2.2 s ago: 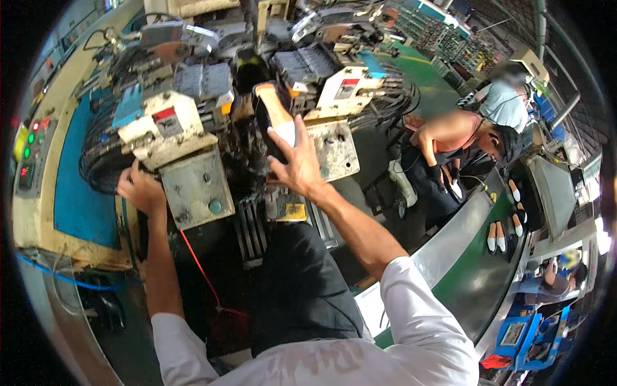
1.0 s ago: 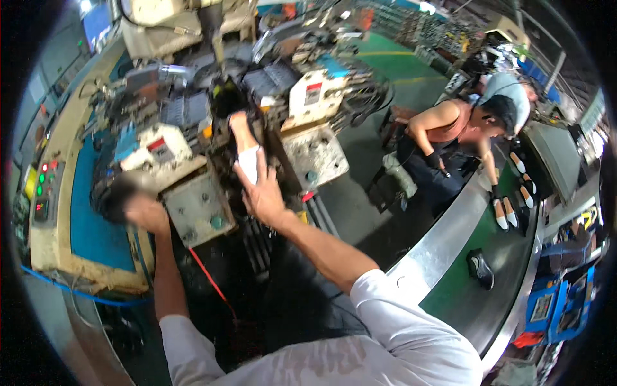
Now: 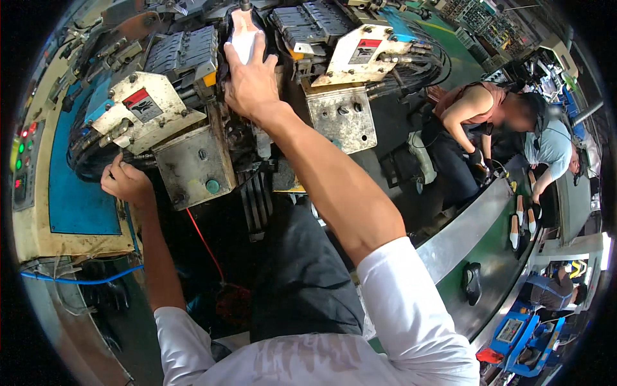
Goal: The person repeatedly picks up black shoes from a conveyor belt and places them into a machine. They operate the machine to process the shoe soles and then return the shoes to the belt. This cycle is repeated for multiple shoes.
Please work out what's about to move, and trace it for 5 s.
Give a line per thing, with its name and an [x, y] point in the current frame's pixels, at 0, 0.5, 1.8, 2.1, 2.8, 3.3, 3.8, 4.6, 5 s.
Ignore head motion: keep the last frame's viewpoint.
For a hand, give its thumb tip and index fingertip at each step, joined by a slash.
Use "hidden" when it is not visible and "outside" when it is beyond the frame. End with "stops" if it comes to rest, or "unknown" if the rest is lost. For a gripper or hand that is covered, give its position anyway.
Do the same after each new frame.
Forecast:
black shoe with tan and white sole: [244, 39] [248, 50] [248, 50] [248, 50] [248, 50] [248, 50] [248, 50] [265, 113] [274, 220]
left hand: [121, 160]/[119, 151] [125, 157]/[122, 147] [118, 158]/[118, 151] [119, 159]/[118, 151] [125, 159]/[123, 150] [134, 158]/[130, 151] [163, 165]/[158, 149] [254, 130]/[234, 98] [270, 268]/[239, 233]
right hand: [232, 82]/[233, 44] [277, 186]/[280, 162] [283, 217]/[289, 205] [284, 216]/[289, 206] [286, 215]/[291, 205] [293, 216]/[294, 200] [294, 218]/[301, 200] [302, 221]/[305, 209] [289, 266]/[299, 191]

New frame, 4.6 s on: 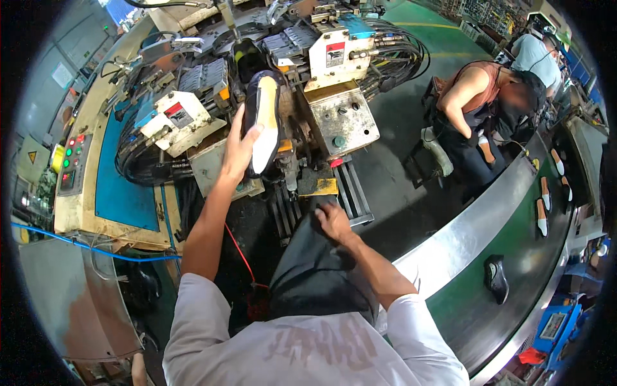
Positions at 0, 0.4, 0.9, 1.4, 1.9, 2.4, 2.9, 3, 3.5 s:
black shoe with tan and white sole: [264, 121] [268, 192] [216, 287] outside [264, 383] hidden hidden hidden hidden
left hand: [254, 131]/[239, 112] [269, 232]/[240, 195] [216, 304]/[183, 293] [220, 385]/outside outside [258, 256]/[257, 241] [371, 267]/[378, 261] [367, 265]/[372, 260] [366, 268]/[370, 264]
right hand: [313, 212]/[316, 203] [269, 208]/[278, 158] [259, 278]/[245, 257] [297, 253]/[294, 252] [299, 252]/[295, 252] [323, 236]/[320, 232] [408, 351]/[411, 355] [390, 357]/[393, 362] [468, 313]/[479, 314]

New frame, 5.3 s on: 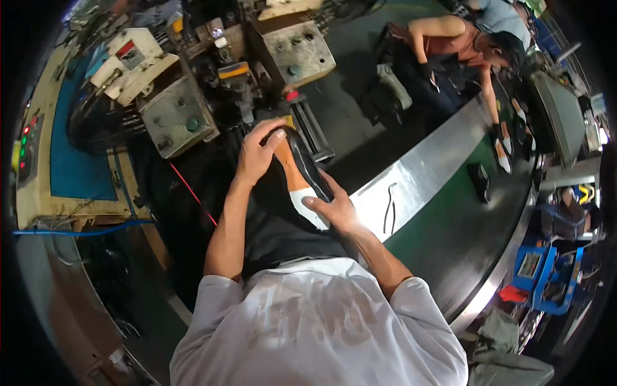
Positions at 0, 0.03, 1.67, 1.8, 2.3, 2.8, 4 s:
black shoe with tan and white sole: [302, 179] [298, 177] [271, 60] [233, 31] [208, 26] [208, 32] [197, 3]
left hand: [279, 132]/[282, 123] [276, 135]/[278, 125] [126, 116]/[122, 109] [112, 107]/[106, 104] [112, 113]/[111, 104] [115, 111]/[112, 104] [111, 116]/[109, 110]
right hand: [305, 201]/[319, 172] [305, 202]/[317, 172] [292, 143]/[272, 107] [268, 97]/[243, 63] [229, 75]/[211, 49] [226, 70]/[209, 48] [199, 27]/[193, 6]

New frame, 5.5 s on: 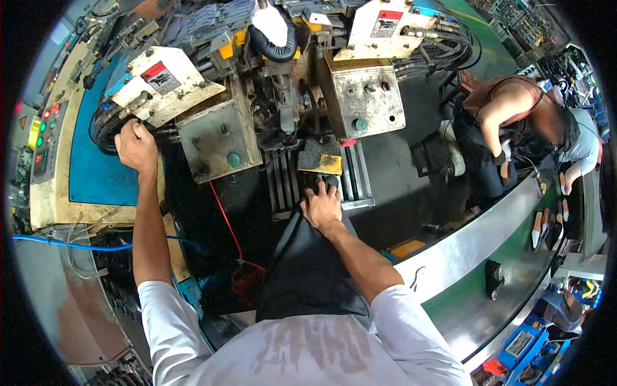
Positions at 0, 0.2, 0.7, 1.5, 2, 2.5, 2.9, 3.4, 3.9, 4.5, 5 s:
black shoe with tan and white sole: [271, 29] [271, 29] [271, 29] [271, 29] [271, 29] [279, 70] [276, 90] [181, 311] outside hidden hidden
left hand: [135, 124]/[136, 120] [134, 124]/[135, 120] [134, 123]/[135, 120] [137, 125]/[137, 121] [144, 124]/[142, 117] [259, 63]/[273, 75] [274, 79]/[280, 78] [199, 294]/[171, 278] outside outside [273, 235]/[277, 217]
right hand: [304, 203]/[309, 192] [304, 204]/[309, 192] [305, 204]/[310, 192] [310, 204]/[314, 191] [309, 205]/[313, 191] [321, 206]/[324, 191] [322, 205]/[325, 189] [328, 197]/[331, 179] [320, 189]/[320, 171] [320, 202]/[317, 189] [394, 253]/[398, 244]

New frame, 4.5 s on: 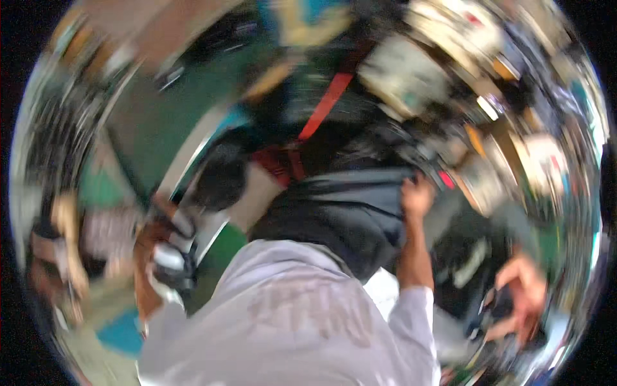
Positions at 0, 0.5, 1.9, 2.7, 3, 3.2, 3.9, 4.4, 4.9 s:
black shoe with tan and white sole: [397, 368] [397, 368] [370, 335] [409, 232] [407, 234] [407, 235] [413, 231] [428, 208] [513, 122]
left hand: [140, 213]/[133, 209] [391, 162]/[404, 158] [415, 279]/[424, 280] [424, 207]/[428, 208] [425, 207]/[429, 209] [426, 210]/[431, 210] [424, 209]/[428, 198] [436, 176]/[438, 170] [418, 16]/[425, 10]
right hand: [408, 186]/[416, 178] [403, 270]/[410, 268] [367, 342]/[368, 330] [351, 243]/[387, 226] [351, 245]/[382, 226] [354, 245]/[384, 227] [367, 250]/[393, 231] [386, 240]/[408, 213] [485, 137]/[504, 117]

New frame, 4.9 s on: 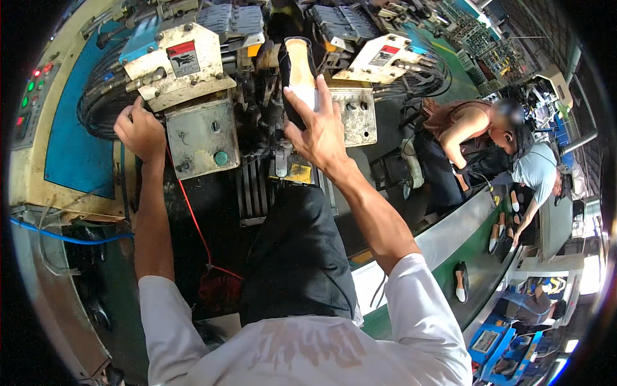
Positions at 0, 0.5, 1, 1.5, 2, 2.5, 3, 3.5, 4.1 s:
black shoe with tan and white sole: [300, 81] [292, 75] [282, 45] [279, 28] [287, 32] stops
left hand: [141, 107]/[140, 95] [142, 107]/[142, 94] [134, 111]/[136, 99] [131, 115]/[132, 105] [140, 109]/[140, 97] stops
right hand: [292, 126]/[287, 90] [283, 121]/[284, 89] [276, 61]/[276, 40] [271, 39]/[274, 22] [284, 164]/[290, 142] [287, 200]/[293, 192] stops

